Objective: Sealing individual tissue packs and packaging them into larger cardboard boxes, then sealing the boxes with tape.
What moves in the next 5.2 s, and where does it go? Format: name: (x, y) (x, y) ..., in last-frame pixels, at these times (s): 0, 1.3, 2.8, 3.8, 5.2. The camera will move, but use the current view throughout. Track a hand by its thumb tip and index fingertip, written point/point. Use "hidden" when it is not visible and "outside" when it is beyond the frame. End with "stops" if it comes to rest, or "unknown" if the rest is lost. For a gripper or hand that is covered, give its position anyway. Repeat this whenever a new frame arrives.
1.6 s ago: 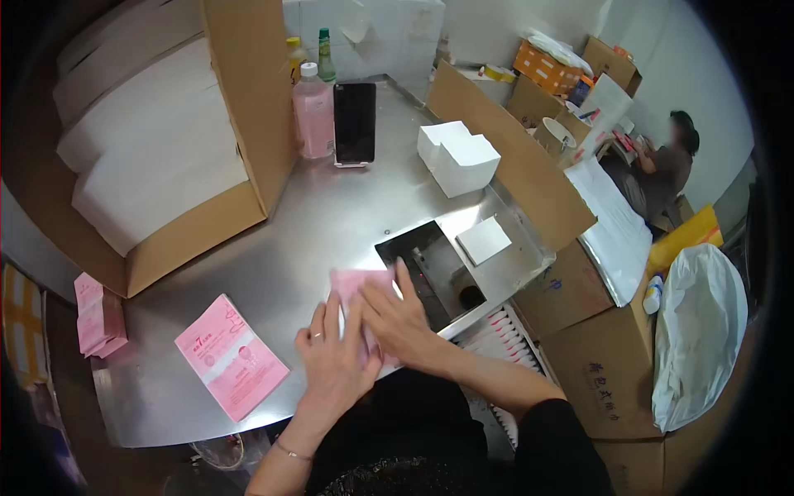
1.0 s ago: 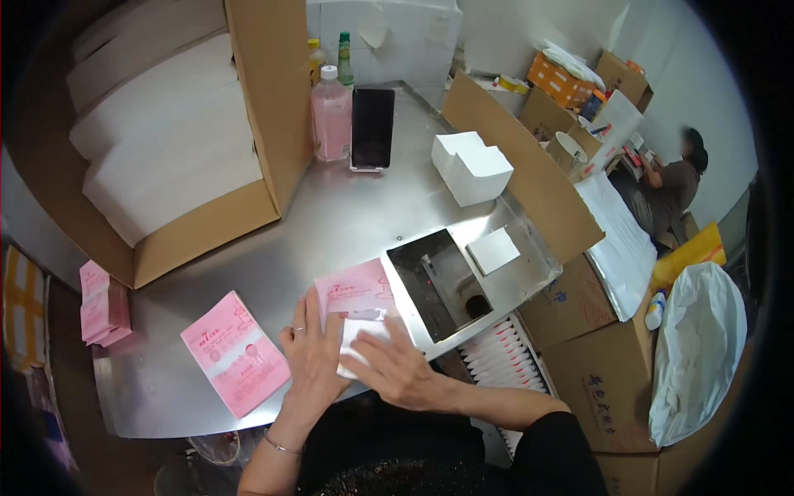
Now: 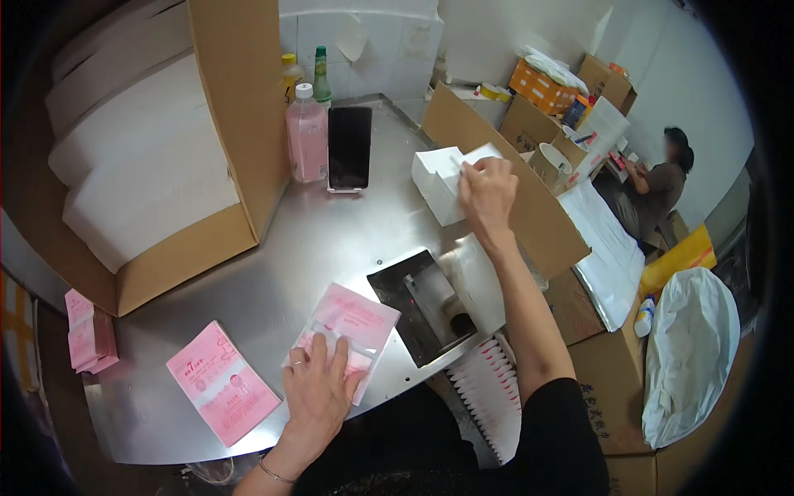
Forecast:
pink tissue wrapper: (344, 341) (354, 312) (447, 324) hidden hidden
pink tissue wrapper: hidden (221, 381) (218, 376) (362, 351) (384, 313)
stack of white tissues: (466, 193) (466, 193) (483, 258) (491, 265) (491, 265)
stack of white tissues: (435, 171) (435, 171) (454, 228) (467, 224) (467, 224)
left hand: (361, 376)/(337, 347) (354, 376)/(340, 331) (223, 403)/(222, 396) (359, 392)/(345, 357) (346, 397)/(348, 364)
right hand: (468, 171)/(470, 168) (358, 319)/(343, 284) (457, 207)/(466, 217) (373, 403)/(357, 390) (383, 314)/(383, 300)

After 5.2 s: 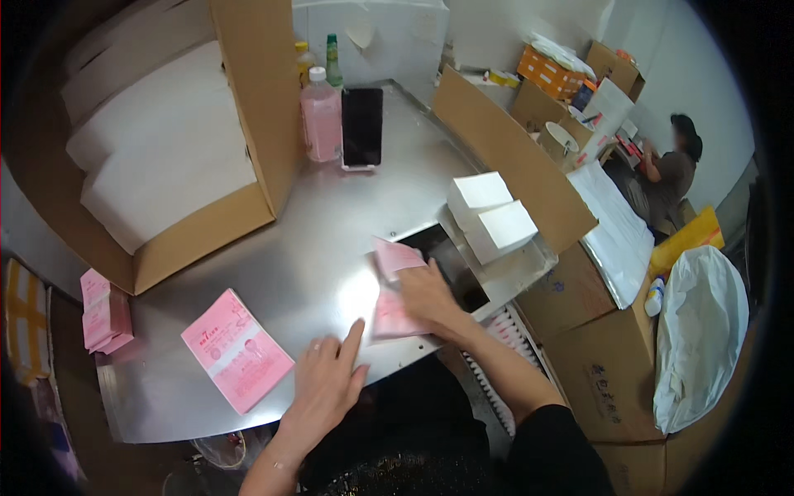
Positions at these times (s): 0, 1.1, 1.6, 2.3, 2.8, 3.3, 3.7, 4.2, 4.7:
pink tissue wrapper: (237, 350) (372, 318) (353, 317) (387, 290) (452, 278) hidden hidden hidden hidden
pink tissue wrapper: hidden (231, 353) (231, 353) (231, 353) (232, 345) (373, 321) (358, 327) (378, 317) (385, 290)
folded white tissues: hidden hidden hidden hidden (512, 219) (378, 340) (341, 314) hidden hidden
left hand: (360, 369)/(363, 334) (382, 363)/(365, 319) (372, 342)/(346, 315) (371, 364)/(374, 314) (234, 376)/(227, 365) (367, 361)/(361, 325) (367, 353)/(356, 312) (385, 351)/(365, 326) (371, 361)/(364, 309)
right hand: (398, 288)/(398, 275) (372, 346)/(365, 329) (492, 237)/(498, 235) (383, 306)/(377, 286) (490, 240)/(494, 229) (410, 350)/(396, 330) (427, 302)/(424, 289) (501, 242)/(499, 223) (388, 300)/(384, 287)

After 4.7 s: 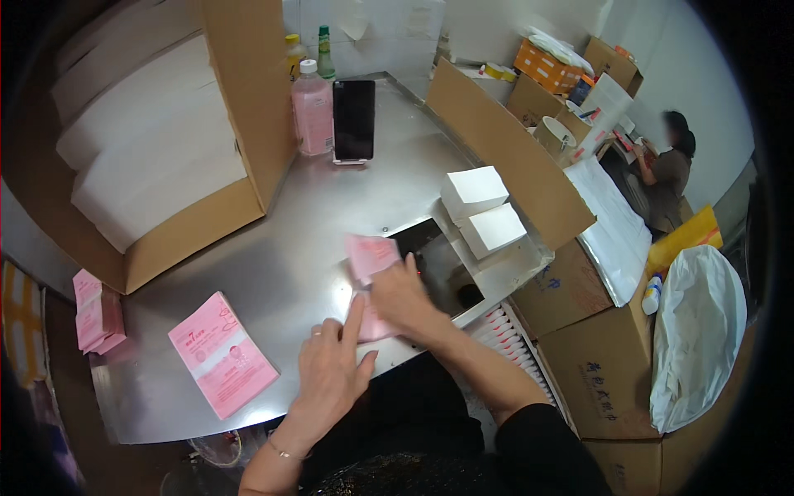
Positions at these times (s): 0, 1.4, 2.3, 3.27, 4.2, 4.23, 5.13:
pink tissue wrapper: (223, 355) (354, 319) (376, 322) (445, 277) hidden hidden hidden
pink tissue wrapper: hidden (222, 356) (222, 356) (365, 305) (348, 323) (346, 320) (368, 291)
folded white tissues: hidden hidden hidden (499, 223) (327, 314) (324, 314) hidden
left hand: (363, 360)/(354, 307) (354, 353)/(347, 317) (375, 359)/(371, 327) (356, 334)/(357, 309) (363, 354)/(343, 311) (363, 357)/(342, 316) (367, 364)/(356, 312)
right hand: (380, 297)/(376, 283) (433, 289)/(434, 272) (467, 256)/(465, 238) (483, 240)/(488, 231) (422, 287)/(426, 268) (441, 268)/(449, 247) (374, 298)/(372, 293)

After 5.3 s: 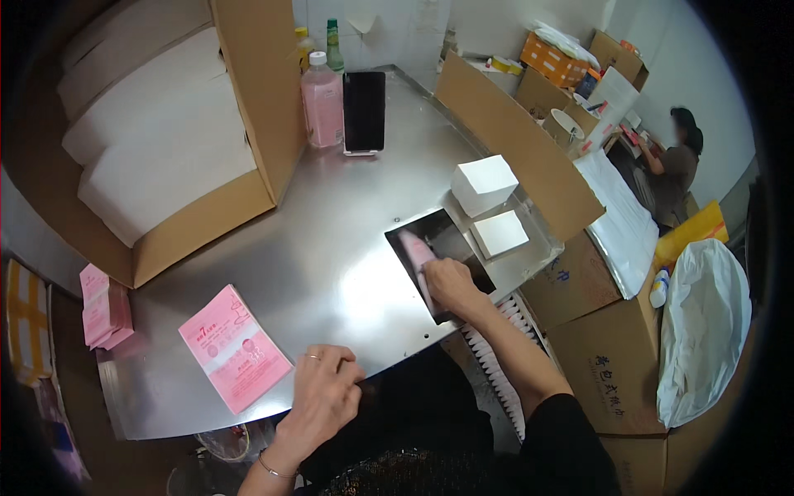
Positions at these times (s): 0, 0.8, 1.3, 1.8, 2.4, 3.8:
pink tissue wrapper: (421, 267) (466, 293) hidden hidden hidden hidden
pink tissue wrapper: (234, 348) (376, 314) (362, 307) (368, 302) (379, 307) hidden
pink tissue wrapper: hidden (235, 350) (235, 350) (235, 350) (235, 350) (237, 330)
folded white tissues: hidden (382, 335) (338, 303) (370, 328) hidden hidden
folded white tissues: hidden hidden hidden (498, 228) (378, 340) hidden
left hand: (351, 385)/(357, 379) (376, 351)/(372, 316) (372, 330)/(361, 295) (388, 337)/(356, 315) (365, 349)/(353, 303) (246, 353)/(240, 349)
right hand: (431, 279)/(425, 276) (401, 352)/(390, 335) (475, 247)/(482, 243) (478, 247)/(484, 245) (379, 360)/(366, 345) (468, 190)/(471, 184)

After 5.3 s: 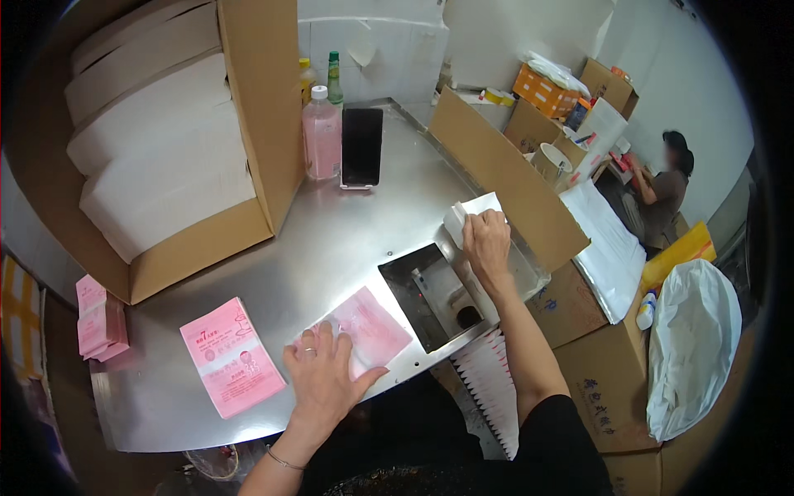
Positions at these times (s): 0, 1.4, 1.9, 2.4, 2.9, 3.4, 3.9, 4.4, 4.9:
pink tissue wrapper: (352, 337) (447, 302) hidden hidden hidden hidden hidden hidden hidden
pink tissue wrapper: (232, 357) (232, 354) (339, 345) (374, 341) (367, 338) (375, 336) (411, 296) (447, 298) hidden
pink tissue wrapper: hidden hidden (234, 358) (234, 358) (234, 358) (234, 358) (234, 358) (256, 331) (353, 328)
stack of white tissues: (473, 219) (480, 254) (486, 260) stops
folded white tissues: hidden hidden (493, 244) (369, 360) (347, 342) hidden hidden hidden hidden
folded white tissues: hidden hidden hidden hidden (493, 249) (376, 365) hidden hidden hidden
folded white tissues: hidden hidden hidden hidden hidden hidden hidden (491, 244) (425, 290)
left hand: (369, 366)/(345, 337) (227, 382)/(229, 368) (329, 367)/(336, 351) (374, 379)/(357, 337) (382, 369)/(360, 338) (368, 379)/(360, 343) (326, 404)/(335, 383) (271, 379)/(268, 357) (372, 372)/(350, 325)
right hand: (466, 227)/(469, 219) (462, 270)/(470, 241) (476, 262)/(479, 252) (381, 358)/(378, 340) (473, 265)/(478, 261) (386, 391)/(373, 374) (423, 312)/(431, 317) (482, 261)/(482, 254) (357, 355)/(349, 331)

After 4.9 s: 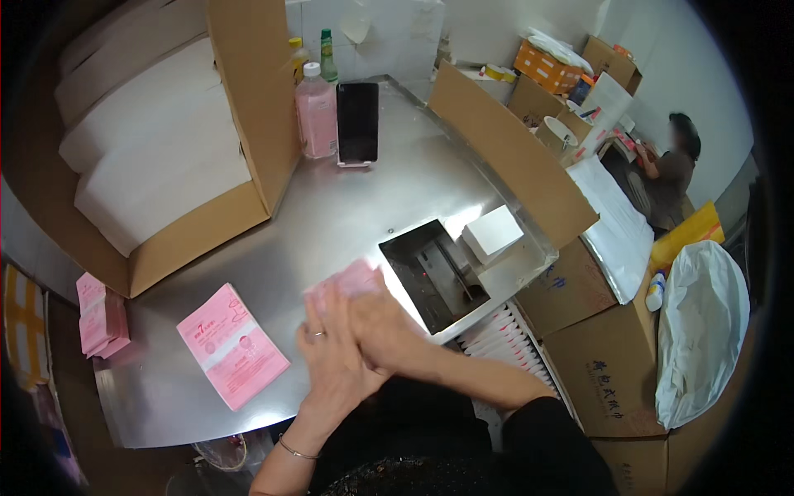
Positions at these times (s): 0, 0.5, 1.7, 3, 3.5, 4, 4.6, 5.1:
pink tissue wrapper: (356, 310) (360, 320) (445, 275) hidden hidden hidden hidden hidden
pink tissue wrapper: (232, 346) (232, 346) (228, 344) (364, 314) (385, 331) (417, 273) (454, 280) hidden
pink tissue wrapper: hidden hidden hidden (227, 351) (227, 351) (227, 351) (234, 336) (366, 321)
folded white tissues: (430, 268) (345, 322) hidden hidden hidden hidden hidden hidden
folded white tissues: hidden hidden (490, 228) (344, 323) (395, 356) hidden hidden hidden
folded white tissues: hidden hidden hidden (497, 231) (430, 275) hidden hidden hidden
left hand: (377, 355)/(352, 306) (383, 348)/(358, 317) (247, 383)/(243, 365) (377, 350)/(356, 317) (387, 367)/(375, 332) (348, 384)/(354, 361) (262, 370)/(261, 352) (375, 360)/(347, 318)
right hand: (360, 338)/(352, 313) (480, 240)/(485, 238) (466, 255)/(469, 256) (479, 246)/(485, 243) (443, 308)/(433, 289) (420, 285)/(417, 281) (486, 245)/(487, 239) (364, 345)/(354, 326)

